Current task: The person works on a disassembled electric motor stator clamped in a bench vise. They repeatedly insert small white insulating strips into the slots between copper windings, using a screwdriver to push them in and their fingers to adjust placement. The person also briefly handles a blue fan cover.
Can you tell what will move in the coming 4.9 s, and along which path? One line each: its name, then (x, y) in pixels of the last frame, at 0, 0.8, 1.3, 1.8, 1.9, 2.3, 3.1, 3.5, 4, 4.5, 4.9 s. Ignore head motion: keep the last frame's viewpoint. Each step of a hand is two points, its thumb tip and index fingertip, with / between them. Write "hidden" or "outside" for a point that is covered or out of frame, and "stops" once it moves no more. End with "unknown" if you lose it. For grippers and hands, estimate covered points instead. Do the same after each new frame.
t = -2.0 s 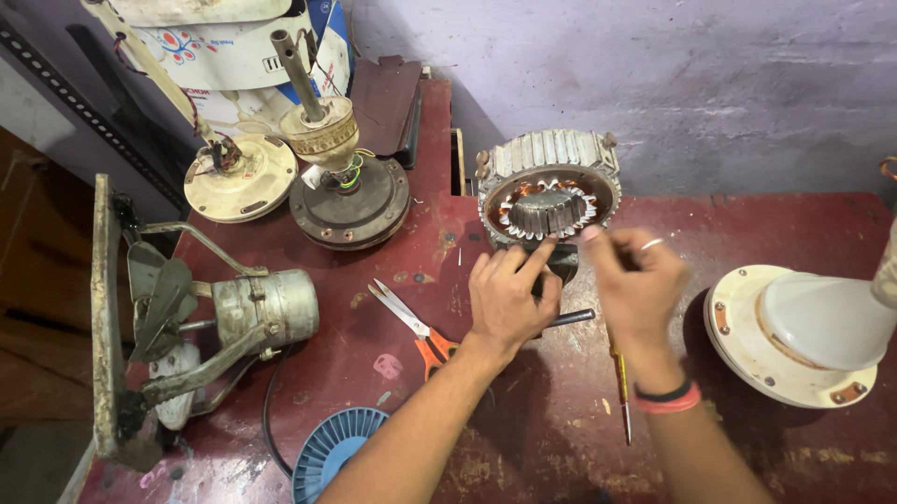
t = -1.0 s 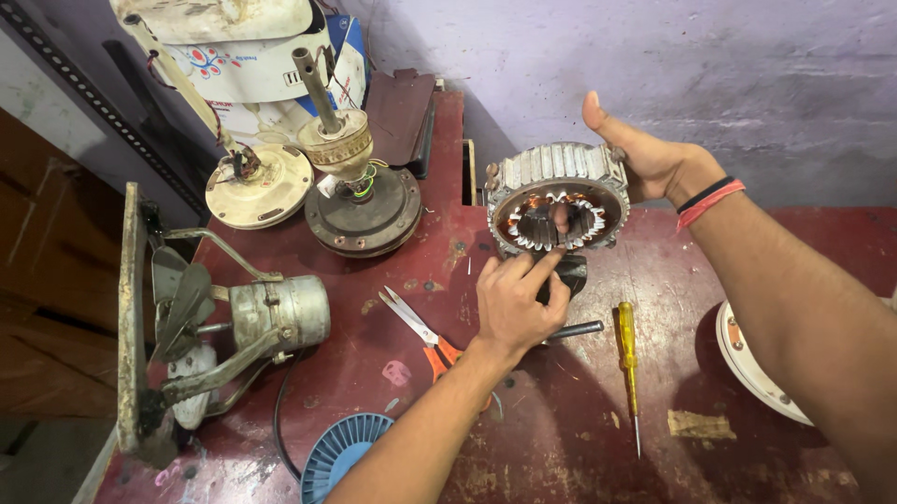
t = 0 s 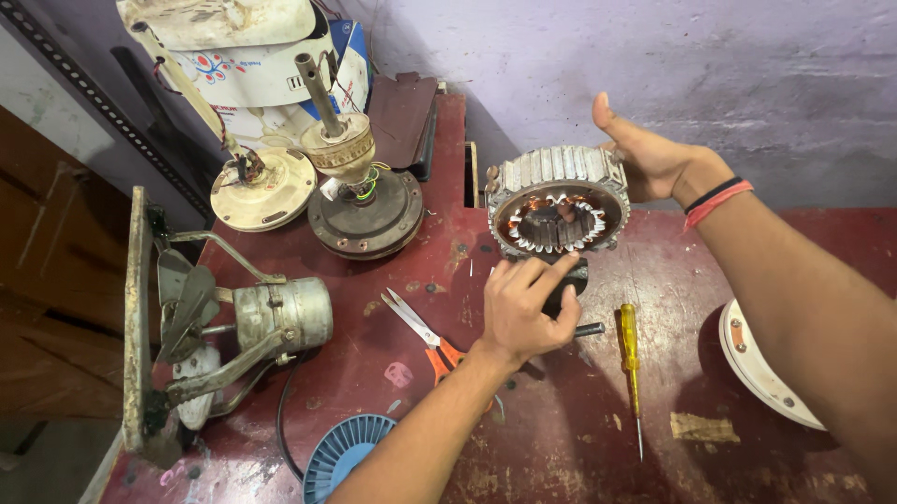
thin copper winding wire: hidden hidden hidden hidden hidden hidden (571, 268) (566, 257) stops
left hand: (568, 289)/(573, 257) (579, 274)/(574, 268) (585, 283)/(582, 274) (585, 295)/(583, 280) (569, 287)/(571, 259) (582, 282)/(574, 264) (575, 297)/(572, 282) (547, 268)/(545, 247) (553, 278)/(554, 232) (559, 281)/(556, 218) (562, 271)/(552, 217)
right hand: (603, 99)/(569, 182) (608, 108)/(558, 179) (632, 115)/(563, 179) (657, 194)/(574, 201) (630, 223)/(577, 200) (613, 258)/(637, 226) (576, 260)/(574, 261) (578, 255)/(582, 258) stops

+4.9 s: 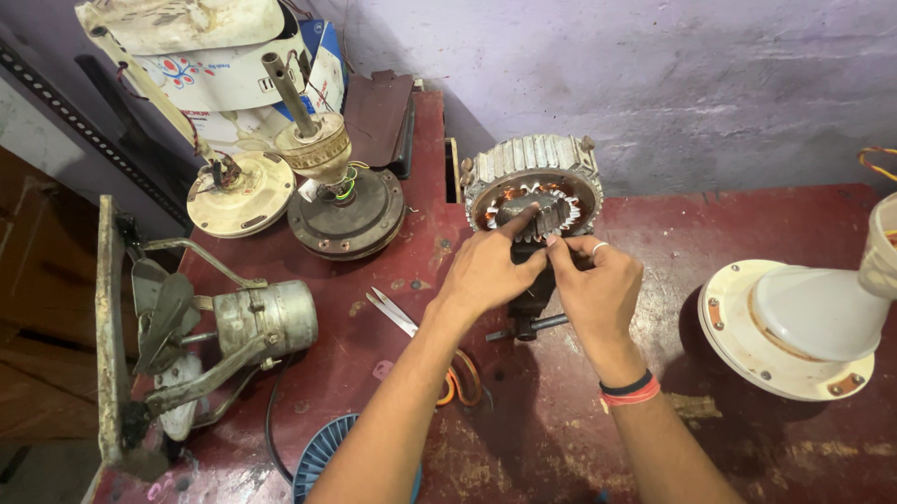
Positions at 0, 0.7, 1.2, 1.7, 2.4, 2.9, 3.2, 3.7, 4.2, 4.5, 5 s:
left hand: (544, 255)/(531, 202) (543, 244)/(530, 207) (541, 244)/(531, 206) (546, 242)/(533, 203) (550, 245)/(534, 204) (548, 242)/(534, 205) (543, 246)/(529, 204) (547, 237)/(527, 204) stops
right hand: (556, 236)/(562, 240) (554, 226)/(561, 239) (549, 229)/(558, 240) (555, 247)/(559, 248) (560, 237)/(564, 240) (560, 236)/(563, 240) (554, 233)/(559, 242) (626, 178)/(573, 173) (557, 158)/(544, 164) (539, 159)/(528, 163) (540, 165)/(531, 169)

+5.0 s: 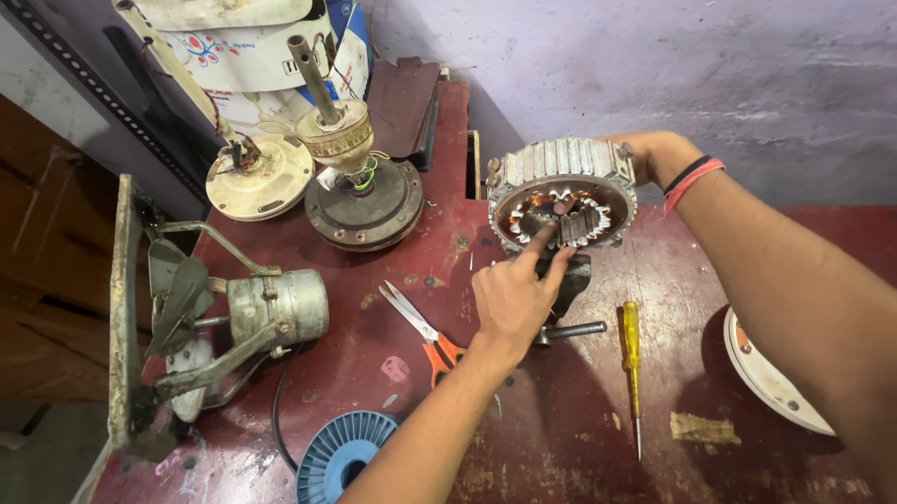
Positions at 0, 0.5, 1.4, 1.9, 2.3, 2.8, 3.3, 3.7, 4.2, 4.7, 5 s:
left hand: (569, 249)/(551, 228) (564, 253)/(553, 231) (595, 289)/(598, 275) (596, 304)/(609, 289) (595, 312)/(612, 298) (600, 330)/(626, 318) (578, 346)/(615, 308) (549, 315)/(580, 273) (577, 339)/(604, 311) (575, 321)/(599, 271) (589, 318)/(604, 262)
right hand: (569, 171)/(559, 174) (583, 183)/(573, 185) (643, 168)/(601, 162) (576, 246)/(593, 188) (575, 250)/(603, 184) (569, 254)/(600, 179) (665, 284)/(675, 268) (647, 303)/(641, 300) (584, 263)/(585, 261) (602, 285)/(605, 285) (613, 286)/(615, 291)

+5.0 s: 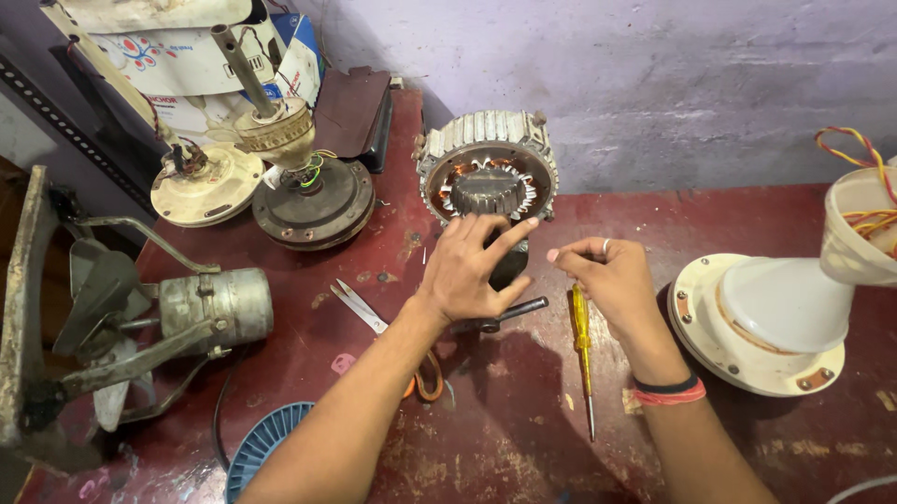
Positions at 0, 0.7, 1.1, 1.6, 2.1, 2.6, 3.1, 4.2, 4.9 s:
left hand: (527, 280)/(533, 218) (514, 248)/(534, 219) (509, 239)/(521, 212) (507, 239)/(525, 214) (500, 238)/(515, 217) (498, 252)/(518, 220) (510, 251)/(525, 228) (500, 225)/(493, 216) (503, 223)/(496, 217)
right hand: (554, 253)/(558, 260) (514, 407)/(516, 412) (547, 242)/(553, 239) (536, 312)/(532, 314) (533, 314)/(544, 303) (519, 265)/(525, 264) (541, 340)/(540, 330) (569, 202)/(565, 207) (529, 74)/(502, 151)

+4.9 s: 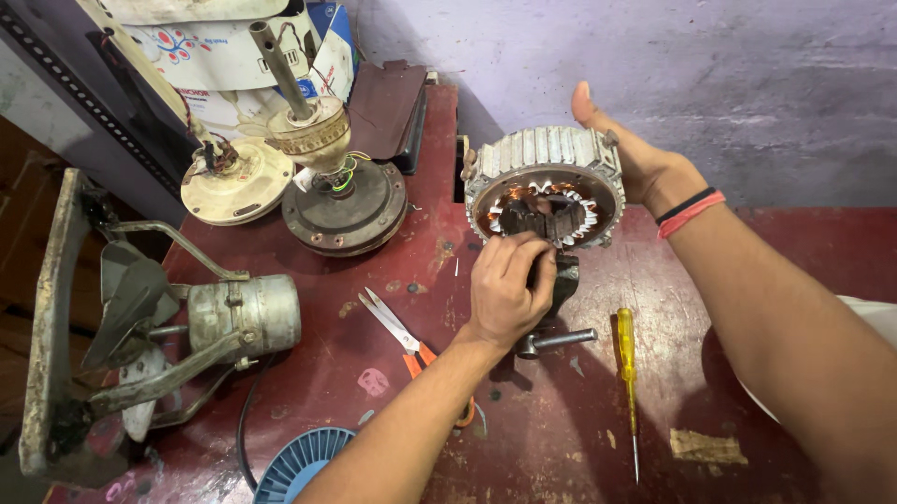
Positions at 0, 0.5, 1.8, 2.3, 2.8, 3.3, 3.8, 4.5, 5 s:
thin copper winding wire: hidden hidden hidden hidden hidden hidden (549, 261) (555, 246) (571, 246)
left hand: (552, 251)/(544, 245) (551, 253)/(544, 243) (550, 253)/(545, 245) (551, 255)/(544, 244) (550, 255)/(544, 245) (545, 256)/(544, 245) (547, 259)/(544, 247) (545, 257)/(543, 247) (530, 252)/(528, 241)
right hand: (587, 84)/(547, 166) (629, 206)/(577, 146) (585, 237)/(607, 148) (585, 228)/(613, 147) (592, 225)/(618, 155) (577, 301)/(594, 286) (558, 265)/(572, 257) (563, 251)/(572, 241) (580, 245)/(586, 254)

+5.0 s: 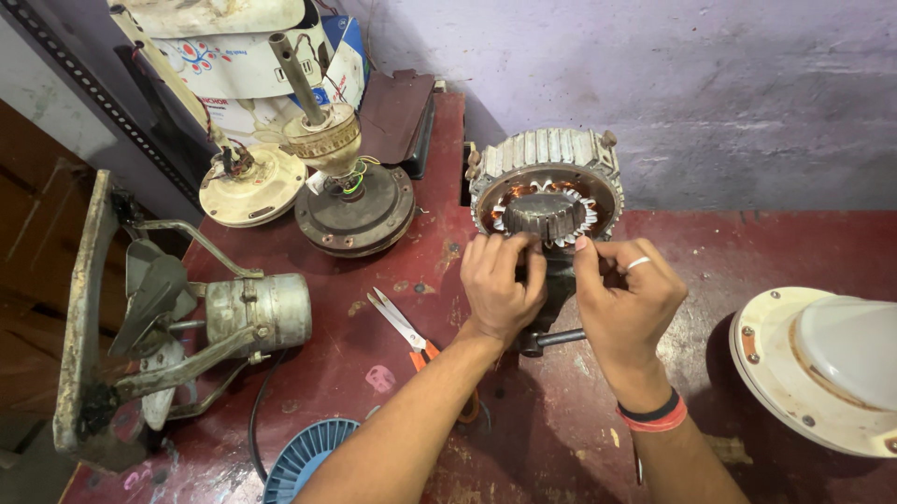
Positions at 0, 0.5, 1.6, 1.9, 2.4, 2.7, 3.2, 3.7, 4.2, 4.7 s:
thin copper winding wire: (575, 241) (558, 242) (557, 256) (557, 254) (570, 262) (567, 240) (559, 236) (554, 244) (560, 241) (574, 274)
left hand: (535, 247)/(533, 237) (545, 244)/(541, 233) (551, 242)/(544, 244) (551, 242)/(544, 243) (553, 241)/(546, 241) (541, 244)/(539, 237) (544, 251)/(545, 235) (551, 249)/(548, 223) stops
right hand: (583, 240)/(589, 248) (568, 242)/(578, 241) (558, 267)/(564, 255) (559, 263)/(564, 251) (575, 269)/(576, 265) (577, 241)/(582, 244) (570, 235)/(580, 236) (562, 247)/(576, 243) (569, 241)/(579, 234) (576, 276)/(588, 256)

